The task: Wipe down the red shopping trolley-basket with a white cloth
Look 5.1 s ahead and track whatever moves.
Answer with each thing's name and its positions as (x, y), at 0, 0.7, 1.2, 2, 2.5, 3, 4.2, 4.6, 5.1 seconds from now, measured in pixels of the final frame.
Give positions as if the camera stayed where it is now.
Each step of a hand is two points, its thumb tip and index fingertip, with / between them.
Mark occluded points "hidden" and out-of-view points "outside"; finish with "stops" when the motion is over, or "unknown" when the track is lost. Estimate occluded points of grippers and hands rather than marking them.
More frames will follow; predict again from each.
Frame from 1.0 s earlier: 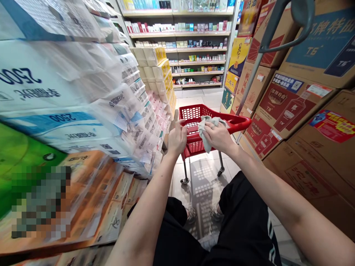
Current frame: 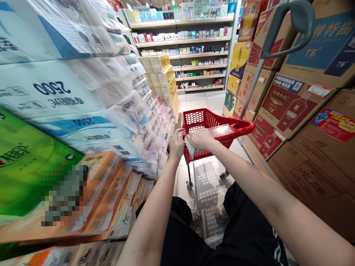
white cloth: (192, 146) (204, 141) (203, 140) (204, 149) (197, 150) (192, 147) (209, 152) (214, 145) (220, 147)
left hand: (180, 133)/(185, 130) (197, 144)/(202, 136) (203, 148)/(206, 138) (202, 159)/(206, 151) (195, 155)/(193, 145) (188, 141)/(195, 138) (212, 162)/(212, 156) (224, 161)/(226, 159) (223, 152)/(218, 143)
right hand: (188, 136)/(193, 141) (217, 128)/(212, 119) (211, 124)/(217, 132) (216, 130)/(220, 137) (218, 127)/(220, 134) (222, 127)/(224, 134) (227, 125)/(228, 132) stops

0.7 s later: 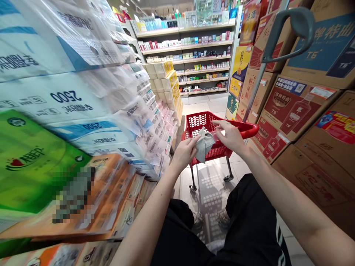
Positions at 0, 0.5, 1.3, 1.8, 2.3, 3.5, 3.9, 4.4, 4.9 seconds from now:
white cloth: (204, 144) (203, 143) (203, 151) (196, 152) (191, 149) (208, 154) (213, 148) (219, 150) (222, 148)
left hand: (197, 147)/(202, 139) (202, 150)/(205, 141) (202, 162)/(206, 154) (194, 158)/(192, 148) (188, 144)/(195, 141) (210, 165)/(211, 159) (223, 164)/(225, 162) (222, 155)/(217, 146) (230, 147)/(217, 148)
right hand: (216, 131)/(211, 122) (211, 127)/(216, 135) (216, 133)/(219, 140) (217, 130)/(220, 136) (221, 130)/(223, 136) (226, 128)/(228, 134) (226, 126)/(228, 133) (224, 126)/(226, 132) (225, 124)/(226, 129)

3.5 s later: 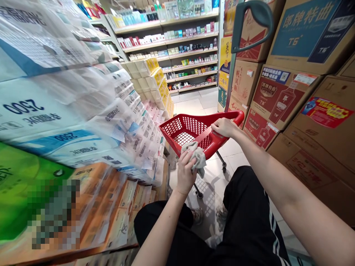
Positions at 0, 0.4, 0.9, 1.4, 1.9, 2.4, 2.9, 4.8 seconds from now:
white cloth: (195, 155) (200, 148) (206, 149) (211, 147) (201, 160) (202, 155) (196, 152) (225, 120)
left hand: (199, 166)/(198, 160) (211, 163)/(213, 161) (210, 154)/(204, 145) (217, 145)/(205, 147) (195, 147)/(196, 152) (194, 149)/(199, 145) (190, 143)/(192, 138) (230, 126)/(229, 121)
right hand: (213, 125)/(216, 132) (213, 123)/(216, 130) (211, 123)/(214, 130) (212, 121)/(214, 127) (215, 122)/(218, 127) (220, 120)/(220, 123) (220, 116)/(224, 116) (230, 114)/(231, 105)

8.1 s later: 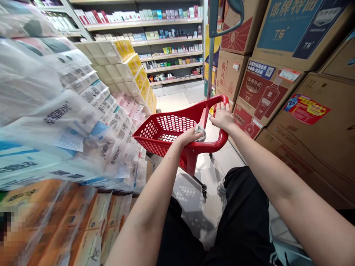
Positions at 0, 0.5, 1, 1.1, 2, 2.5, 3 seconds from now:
white cloth: hidden (195, 124) (199, 140) (199, 140) (189, 143) (183, 142) (186, 139)
right hand: (211, 116)/(218, 104) (211, 113)/(217, 101) (208, 111)/(216, 101) (208, 111)/(216, 101) (210, 113)/(218, 101) (210, 114)/(218, 101) (207, 115)/(208, 110)

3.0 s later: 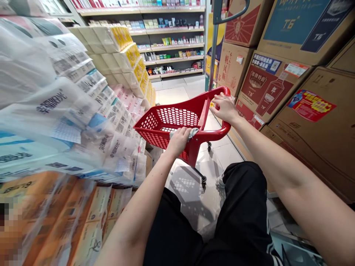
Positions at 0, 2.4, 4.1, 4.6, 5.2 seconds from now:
red shopping trolley-basket: (182, 127) (192, 120) (187, 122) (188, 126) (189, 125)
white cloth: (187, 133) hidden (196, 149) (203, 141) (199, 137)
right hand: (211, 109)/(211, 104) (207, 119)/(212, 124) (201, 127)/(212, 124) (212, 126)/(219, 126) (214, 127)/(222, 126)

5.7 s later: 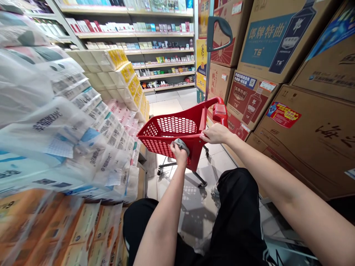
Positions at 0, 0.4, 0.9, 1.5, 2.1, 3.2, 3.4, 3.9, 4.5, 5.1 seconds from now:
red shopping trolley-basket: (180, 135) (185, 142) (186, 145) (183, 155) (180, 157) (181, 151) (181, 150) (183, 148) (182, 146) (180, 144)
white cloth: (181, 146) (200, 156) (183, 161) (183, 167) (201, 176) (183, 164) (186, 160) (201, 156) (200, 156) (175, 162)
left hand: (183, 148)/(178, 141) (197, 157)/(196, 147) (186, 160)/(185, 152) (183, 168)/(183, 160) (197, 169)/(193, 162) (179, 162)/(174, 156) (179, 152)/(173, 144) (206, 154)/(211, 138) (205, 152)/(206, 147) (173, 157)/(175, 156)
right hand: (202, 137)/(209, 136) (212, 140)/(218, 138) (215, 145)/(222, 142) (211, 150)/(217, 148) (214, 151)/(218, 150) (217, 144)/(220, 145) (220, 142)/(223, 142) (223, 138)/(225, 140) (221, 137)/(223, 138) (218, 136)/(221, 138)

